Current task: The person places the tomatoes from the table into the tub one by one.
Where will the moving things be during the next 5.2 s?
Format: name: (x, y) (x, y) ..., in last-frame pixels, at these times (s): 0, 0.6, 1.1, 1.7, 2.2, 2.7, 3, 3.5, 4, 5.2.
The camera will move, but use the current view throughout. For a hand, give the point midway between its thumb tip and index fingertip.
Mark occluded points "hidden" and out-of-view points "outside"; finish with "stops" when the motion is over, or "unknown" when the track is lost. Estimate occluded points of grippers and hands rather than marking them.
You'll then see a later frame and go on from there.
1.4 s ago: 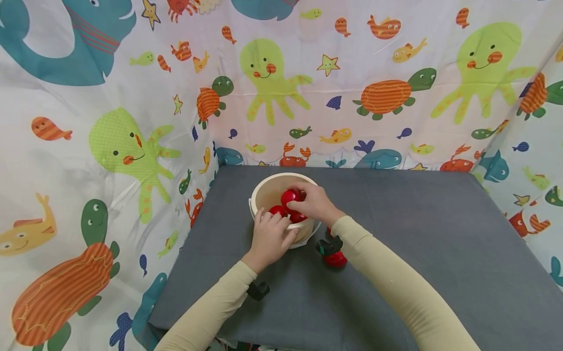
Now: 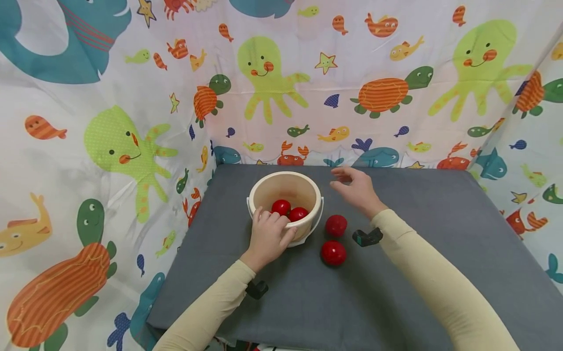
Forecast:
red tomato: (336, 226) (336, 226) (336, 226) (336, 226) (334, 224) (335, 225) (342, 218) (350, 190) (328, 172) (291, 199)
right hand: (333, 178) (369, 184) (358, 204) (341, 216) (335, 218) (337, 217) (344, 211) (352, 184) (329, 166) (290, 196)

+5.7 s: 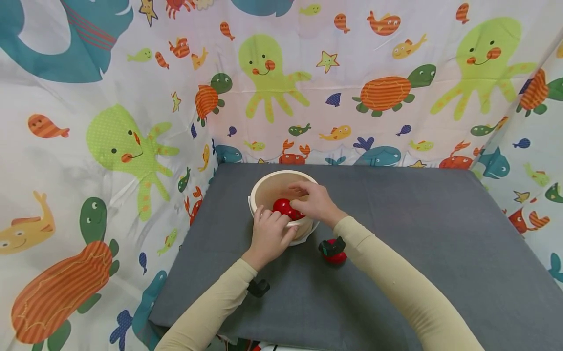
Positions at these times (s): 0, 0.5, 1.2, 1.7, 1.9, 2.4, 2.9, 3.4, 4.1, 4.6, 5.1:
red tomato: (334, 253) (334, 253) (334, 253) (334, 253) (334, 253) (334, 253) (334, 253) (332, 251) (328, 250) (325, 248) (332, 234)
right hand: (292, 195) (298, 191) (348, 180) (367, 203) (369, 214) (361, 233) (343, 236) (336, 238) (329, 239) (326, 238) (330, 225)

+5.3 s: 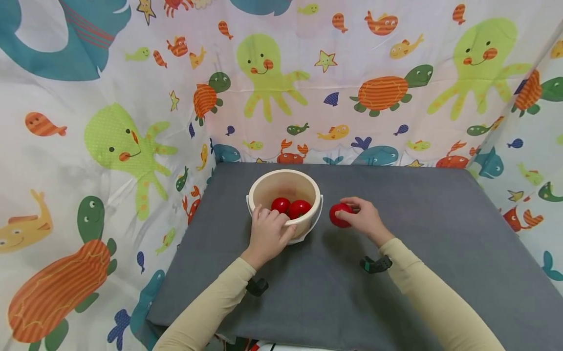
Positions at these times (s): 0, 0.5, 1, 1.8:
red tomato: (341, 214) (336, 177) (307, 177) (297, 193)
right hand: (340, 207) (335, 169) (307, 171) (298, 183)

